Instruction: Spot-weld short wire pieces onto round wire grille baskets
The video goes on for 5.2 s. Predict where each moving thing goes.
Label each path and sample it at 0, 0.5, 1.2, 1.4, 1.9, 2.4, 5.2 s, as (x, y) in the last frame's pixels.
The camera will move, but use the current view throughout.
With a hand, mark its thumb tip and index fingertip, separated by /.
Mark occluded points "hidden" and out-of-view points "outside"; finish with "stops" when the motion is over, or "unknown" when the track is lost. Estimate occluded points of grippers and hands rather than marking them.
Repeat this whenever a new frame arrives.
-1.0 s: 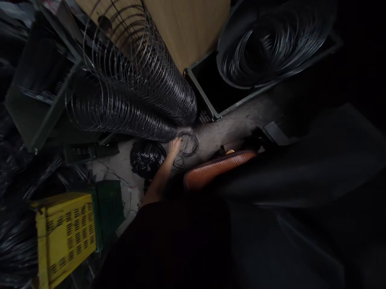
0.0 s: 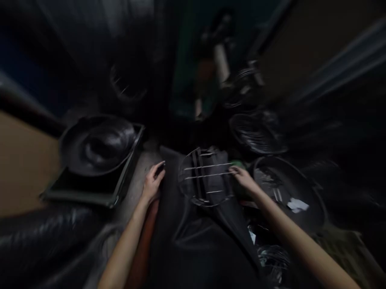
round wire grille basket: hidden (209, 168) (235, 159) (219, 165) (213, 168) (214, 167) (224, 161)
thin wire ring: hidden (254, 73) (238, 137) (220, 156) (213, 167) (214, 167) hidden
left hand: (165, 171)/(165, 164) (200, 152)/(196, 149) (227, 136)/(224, 132) (199, 147)/(197, 141) (193, 156)/(190, 149) (199, 161)/(191, 150) unknown

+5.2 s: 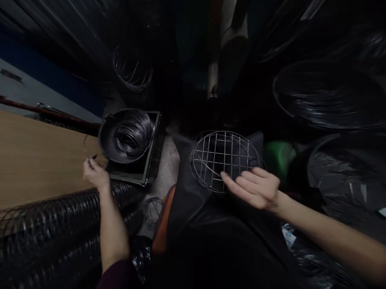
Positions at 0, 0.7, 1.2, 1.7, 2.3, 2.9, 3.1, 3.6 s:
right hand: (229, 176)/(225, 177) (270, 170)/(263, 164) (255, 166)/(254, 157) (249, 171)/(248, 158) (233, 191)/(244, 173) (248, 185)/(252, 173) (256, 173)/(257, 162) (253, 172)/(255, 161)

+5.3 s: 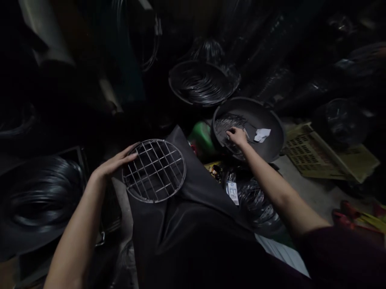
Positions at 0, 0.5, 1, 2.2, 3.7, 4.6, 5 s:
round wire grille basket: (154, 170) (152, 151) (156, 156) (130, 140) (120, 131) (115, 124) (112, 133)
short wire piece: hidden hidden (223, 132) (125, 146) (116, 130) hidden hidden
left hand: (137, 154)/(139, 143) (145, 169)/(135, 142) (159, 173)/(138, 146) (128, 159)/(112, 134) (115, 142)/(91, 116) (109, 136)/(69, 110) (104, 150)/(66, 134)
right hand: (227, 131)/(227, 131) (227, 128)/(230, 126) (219, 120)/(220, 124) (135, 150)/(127, 148) (124, 133)/(117, 129) (146, 110)/(146, 117) (187, 156)/(185, 159)

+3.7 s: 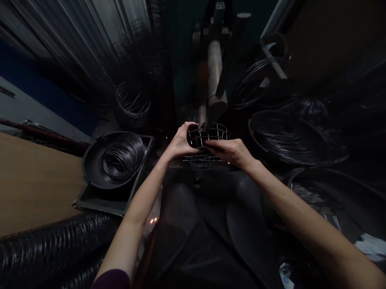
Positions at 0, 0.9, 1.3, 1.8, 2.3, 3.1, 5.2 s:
round wire grille basket: (207, 144) (203, 136) (198, 142) (209, 155) (210, 149) (207, 146) (214, 165)
short wire piece: hidden hidden (244, 199) (211, 160) (207, 149) (214, 143) hidden
left hand: (199, 150)/(197, 126) (195, 143)/(183, 116) (187, 151)/(171, 128) (203, 167)/(202, 149) (203, 159)/(201, 139) (204, 151)/(200, 131) (200, 172)/(198, 152)
right hand: (210, 147)/(205, 142) (247, 141)/(237, 145) (250, 199)/(244, 199) (211, 162)/(209, 160) (214, 156)/(207, 150) (220, 147)/(214, 145) (309, 193)/(315, 192)

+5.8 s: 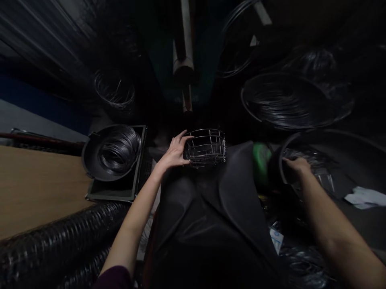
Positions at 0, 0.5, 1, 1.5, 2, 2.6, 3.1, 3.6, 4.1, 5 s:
round wire grille basket: (204, 148) (204, 145) (200, 143) (194, 130) (192, 124) (189, 120) (188, 115) (181, 119) (193, 135) (193, 124)
short wire piece: (284, 160) (297, 148) (198, 145) (191, 133) (191, 123) (199, 113) hidden hidden hidden hidden
short wire piece: hidden hidden hidden hidden hidden hidden hidden (230, 176) (191, 142) (192, 127)
left hand: (193, 161)/(194, 136) (191, 159)/(194, 135) (187, 158)/(191, 136) (182, 148)/(185, 124) (181, 139)/(184, 113) (180, 131)/(180, 106) (178, 121)/(177, 95) (172, 132)/(153, 109) (187, 148)/(184, 129) (187, 135)/(183, 115)
right hand: (285, 155)/(293, 160) (289, 149)/(297, 148) (203, 155)/(198, 145) (200, 139)/(191, 134) (198, 129)/(191, 125) (200, 117)/(202, 114) (199, 105)/(203, 103) (234, 175)/(232, 176) (189, 144)/(193, 143) (199, 131)/(196, 130)

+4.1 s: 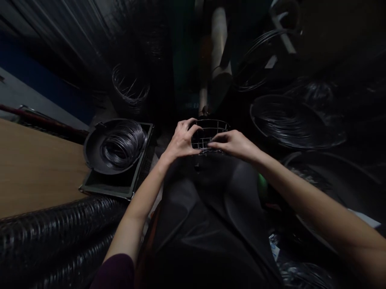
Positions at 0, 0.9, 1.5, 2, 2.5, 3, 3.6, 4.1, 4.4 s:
round wire grille basket: (210, 138) (210, 128) (207, 124) (205, 119) (204, 117) (199, 116) (198, 111) (200, 135) (218, 152)
short wire piece: (208, 144) (209, 130) (215, 122) hidden hidden hidden hidden hidden hidden
short wire piece: hidden hidden hidden hidden hidden hidden hidden (306, 181) (274, 164)
left hand: (201, 150)/(201, 131) (203, 138)/(203, 118) (202, 130)/(199, 110) (201, 118)/(197, 98) (197, 120)/(192, 93) (190, 131)/(179, 105) (187, 131)/(175, 104) (185, 146)/(174, 117) (208, 159)/(211, 137)
right hand: (207, 145)/(209, 146) (216, 135)/(211, 134) (217, 126)/(215, 125) (216, 113)/(216, 111) (233, 115)/(233, 112) (276, 175)/(280, 181) (296, 179)/(299, 179) (299, 175)/(305, 174) (271, 168)/(271, 165)

